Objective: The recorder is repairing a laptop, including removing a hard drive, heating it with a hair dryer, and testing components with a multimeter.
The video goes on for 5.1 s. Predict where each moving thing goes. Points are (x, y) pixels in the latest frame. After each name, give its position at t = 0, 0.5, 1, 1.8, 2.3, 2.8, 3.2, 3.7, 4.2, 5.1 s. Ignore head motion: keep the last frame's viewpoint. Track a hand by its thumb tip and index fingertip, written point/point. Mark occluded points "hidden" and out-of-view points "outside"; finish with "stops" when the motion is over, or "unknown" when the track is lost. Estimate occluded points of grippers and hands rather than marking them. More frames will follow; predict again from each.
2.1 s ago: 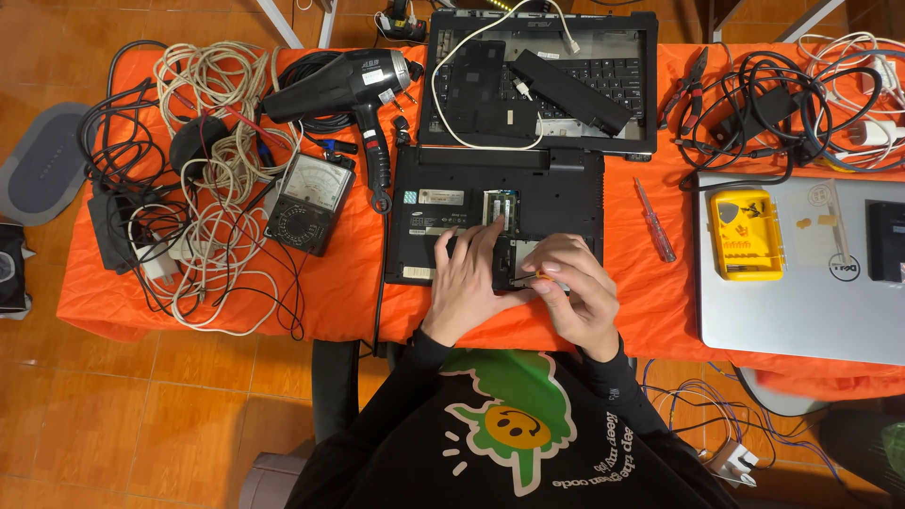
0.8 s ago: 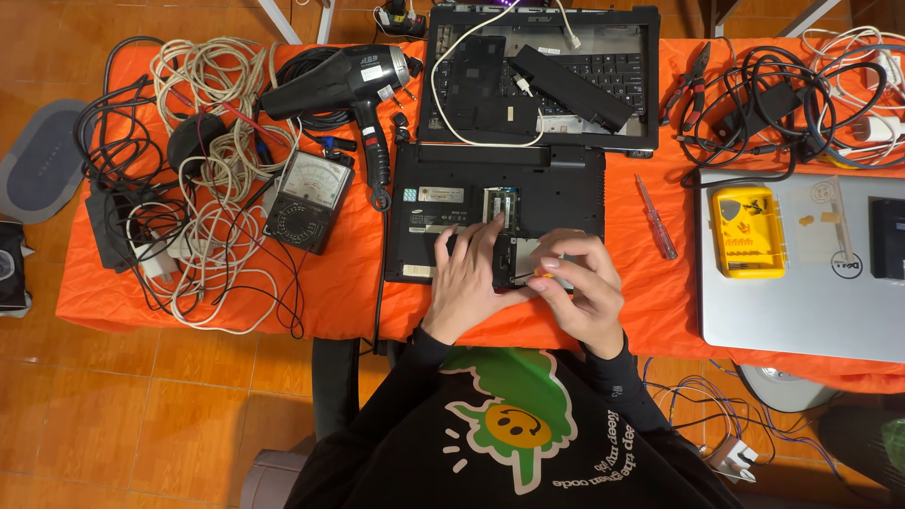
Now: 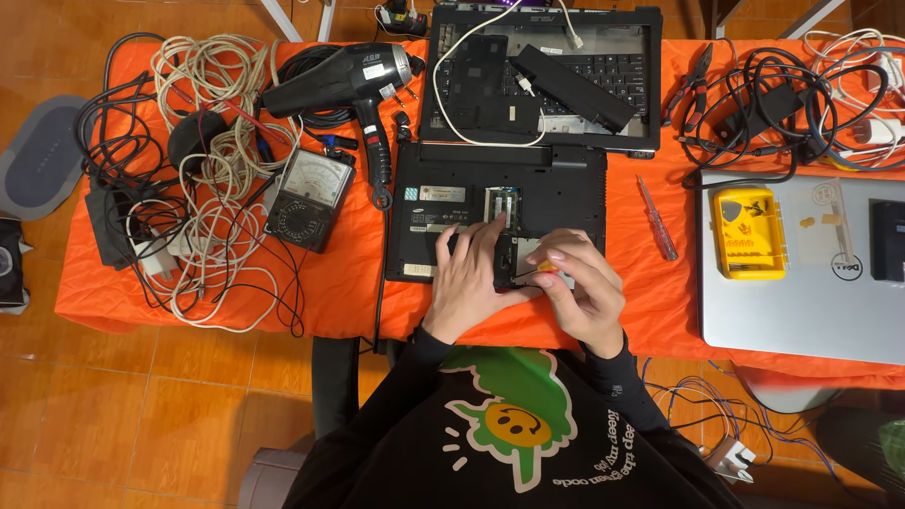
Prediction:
yellow and red screwdriver: (540, 270) (542, 270) (543, 269) (543, 273) (541, 272) (543, 262) (554, 247) (562, 250) (614, 250) (861, 289)
left hand: (540, 295)/(499, 218) (540, 293)/(497, 218) (537, 294)/(490, 214) (538, 292)/(492, 221) (537, 294)/(492, 220) (536, 295)/(488, 212) (536, 290)/(482, 209) (537, 294)/(484, 211) stops
right hand: (535, 278)/(548, 250) (533, 279)/(550, 253) (547, 274)/(553, 248) (535, 280)/(551, 259) (539, 282)/(551, 255) (544, 268)/(552, 237) (564, 248)/(577, 218) (577, 249)/(597, 223) (642, 249)/(686, 235) outside

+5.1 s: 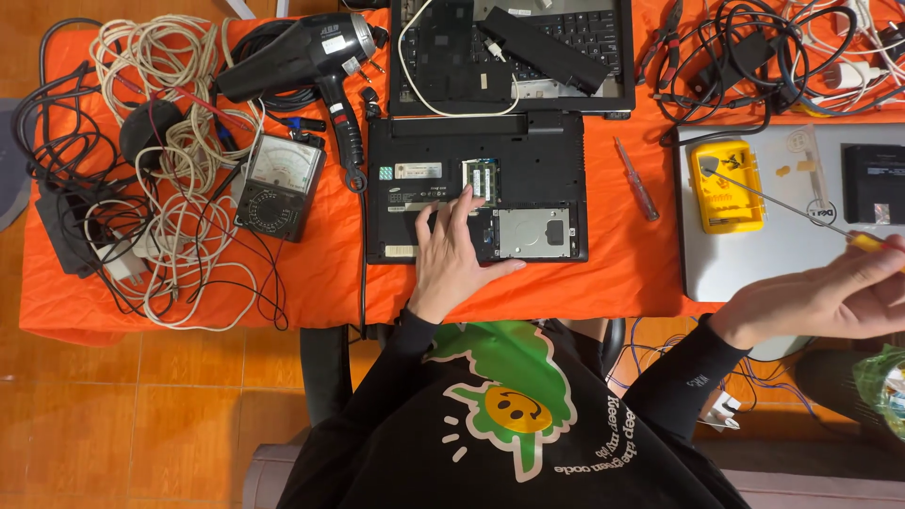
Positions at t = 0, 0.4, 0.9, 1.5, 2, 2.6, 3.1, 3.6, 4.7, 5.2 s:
yellow and red screwdriver: (827, 226) (850, 236) (874, 251) (851, 253) (844, 253) (850, 259) (802, 242) (708, 224) (639, 207) (618, 220)
left hand: (522, 266)/(462, 186) (521, 264)/(460, 186) (527, 259)/(469, 186) (531, 260)/(477, 189) (530, 259)/(473, 189) (529, 264)/(475, 191) (527, 267)/(467, 192) (524, 269)/(481, 200) (525, 263)/(483, 205) (525, 268)/(485, 238)
right hand: (892, 261)/outside outside outside outside outside outside (867, 282)/(844, 269) (755, 231)/(789, 240) (649, 221)/(664, 223) (618, 238)/(626, 221)

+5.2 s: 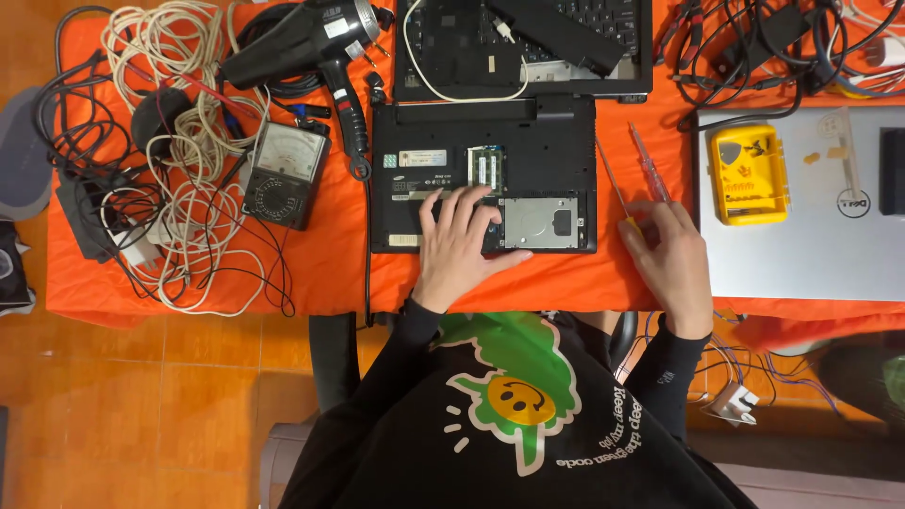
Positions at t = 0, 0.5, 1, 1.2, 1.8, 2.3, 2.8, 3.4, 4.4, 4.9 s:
clear red tester screwdriver: (649, 164) (649, 164) (649, 164) (660, 165) (620, 217) (614, 224) (611, 228) (617, 226) (651, 195) (638, 181)
left hand: (528, 254)/(488, 223) (528, 256)/(490, 224) (525, 256)/(488, 196) (528, 252)/(490, 195) (528, 253)/(495, 192) (524, 254)/(490, 199) (522, 258)/(489, 199) (524, 262)/(489, 198) (548, 262)/(531, 189) (546, 273)/(534, 196)
right hand: (623, 226)/(632, 208) (558, 222)/(561, 204) (629, 194)/(639, 178) (659, 182)/(671, 175) (642, 226)/(642, 214) (623, 233)/(627, 217) (622, 233)/(623, 228) (628, 223)/(629, 220) (666, 204)/(663, 187) (649, 196)/(654, 186)

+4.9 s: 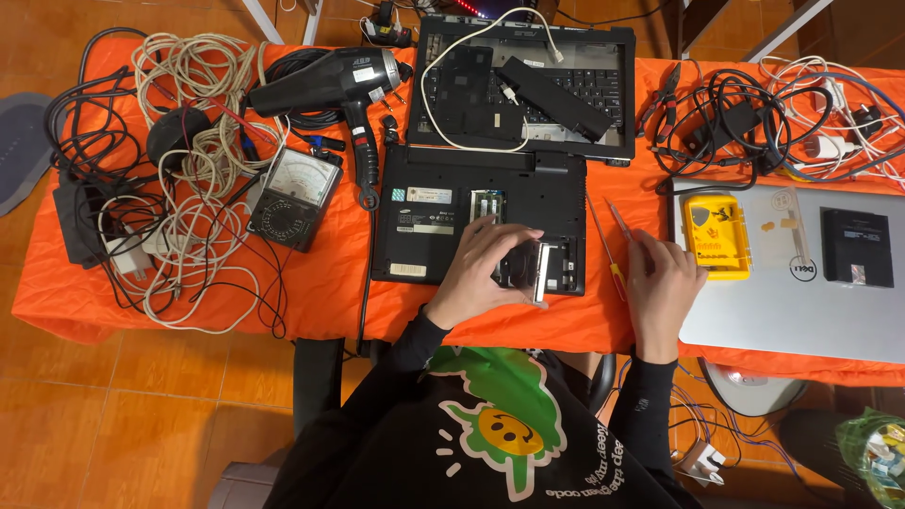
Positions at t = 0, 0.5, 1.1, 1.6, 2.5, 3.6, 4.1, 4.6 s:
clear red tester screwdriver: (625, 230) (637, 246) stops
hard drive in silver metal caddy: (526, 269) (484, 253) (427, 242) (422, 237) (547, 198) (538, 183) stops
left hand: (542, 308)/(535, 235) (515, 306)/(490, 220) (452, 269)/(429, 213) (440, 251)/(420, 202) (510, 251)/(482, 151) (479, 182)/(492, 182) (476, 185)/(484, 186) (472, 185)/(477, 183)
right hand: (634, 244)/(639, 236) (523, 277)/(527, 254) (504, 268)/(505, 267) (514, 259)/(512, 249) (564, 203)/(554, 199) (553, 185)/(546, 169) stops

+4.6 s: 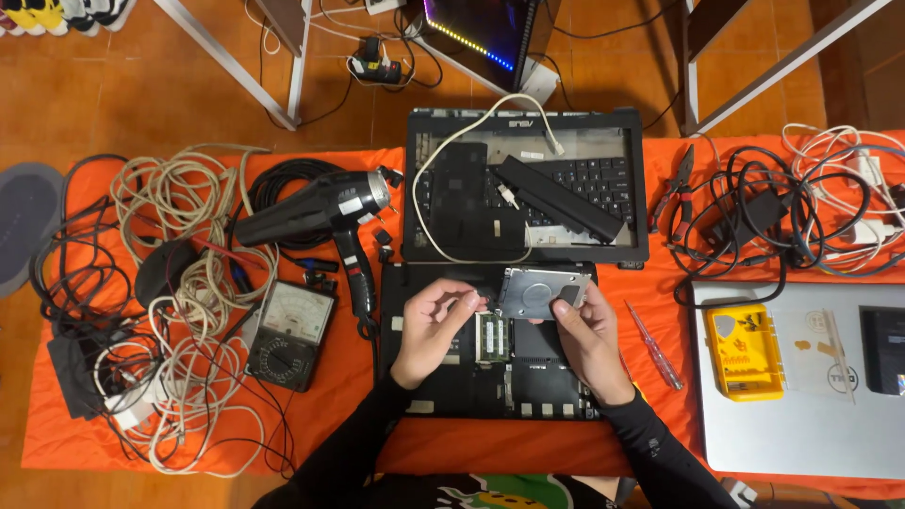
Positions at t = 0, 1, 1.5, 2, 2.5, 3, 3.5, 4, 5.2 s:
hard drive in silver metal caddy: (543, 294) (545, 312) (542, 315) (543, 313) (545, 311) (543, 311) (539, 313) (536, 314) (489, 324)
left hand: (471, 301)/(477, 296) (494, 328)/(499, 301) (493, 331)/(497, 304) (494, 331)/(497, 304) (495, 329)/(497, 304) (497, 332)/(493, 294) (493, 328)/(498, 306) (487, 325)/(491, 305) (454, 318)/(495, 290)
right hand: (559, 303)/(552, 284) (563, 320)/(555, 296) (566, 319)/(555, 297) (569, 318)/(555, 297) (571, 319)/(558, 295) (570, 317)/(558, 295) (563, 323)/(550, 301) (559, 327)/(548, 310) (498, 376)/(489, 354)

